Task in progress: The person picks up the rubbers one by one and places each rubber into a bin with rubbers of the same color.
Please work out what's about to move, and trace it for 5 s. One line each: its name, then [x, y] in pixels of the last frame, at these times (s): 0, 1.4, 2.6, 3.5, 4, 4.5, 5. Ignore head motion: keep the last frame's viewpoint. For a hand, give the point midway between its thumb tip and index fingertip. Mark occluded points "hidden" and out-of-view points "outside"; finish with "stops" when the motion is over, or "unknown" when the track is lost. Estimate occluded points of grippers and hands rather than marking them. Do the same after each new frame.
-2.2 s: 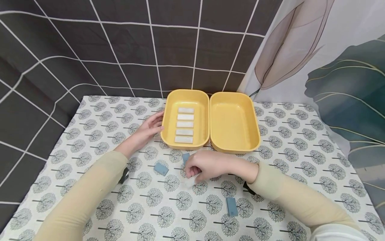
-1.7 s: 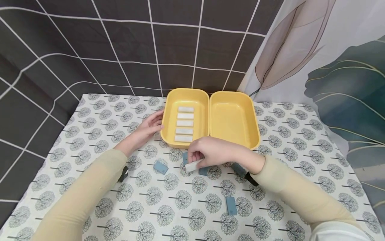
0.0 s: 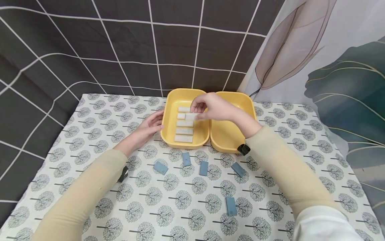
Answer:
white rectangular eraser: [193, 116] [192, 100] [188, 101] [187, 103] stops
right hand: [197, 116] [194, 99] [189, 99] [187, 101] stops

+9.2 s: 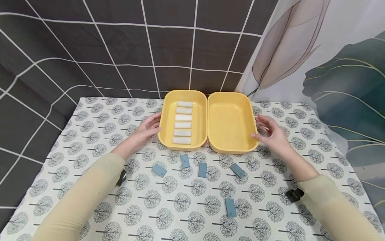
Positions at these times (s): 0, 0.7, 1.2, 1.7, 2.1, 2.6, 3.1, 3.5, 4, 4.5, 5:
blue rectangular eraser: [159, 170] [159, 170] [159, 170] [159, 170] [159, 170] [159, 170] [159, 170] [160, 170] [157, 171] [163, 173] [183, 164]
left hand: [163, 121] [163, 121] [160, 124] [155, 140] [157, 153] [162, 162] [165, 169] [165, 170] [165, 173] [168, 174] [189, 165]

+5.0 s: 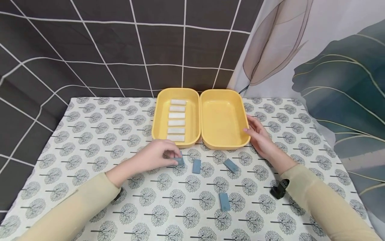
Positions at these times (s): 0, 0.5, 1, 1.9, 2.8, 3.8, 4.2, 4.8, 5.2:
blue rectangular eraser: [177, 161] [196, 154] [211, 140] [225, 135] [221, 139] stops
left hand: [182, 162] [203, 154] [218, 138] [232, 133] [229, 137] [229, 135] [232, 131] [224, 129] [217, 131]

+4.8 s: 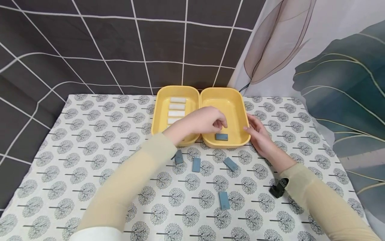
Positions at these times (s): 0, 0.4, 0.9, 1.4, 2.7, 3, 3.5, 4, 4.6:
left hand: [225, 128] [218, 130] [204, 138] [191, 146] [188, 162] [187, 163] [185, 163] [183, 167] [182, 164]

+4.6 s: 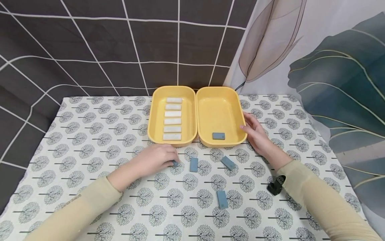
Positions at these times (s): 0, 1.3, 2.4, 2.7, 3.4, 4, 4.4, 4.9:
blue rectangular eraser: [173, 162] [195, 137] [215, 122] [218, 124] stops
left hand: [178, 165] [202, 137] [222, 120] [225, 122] stops

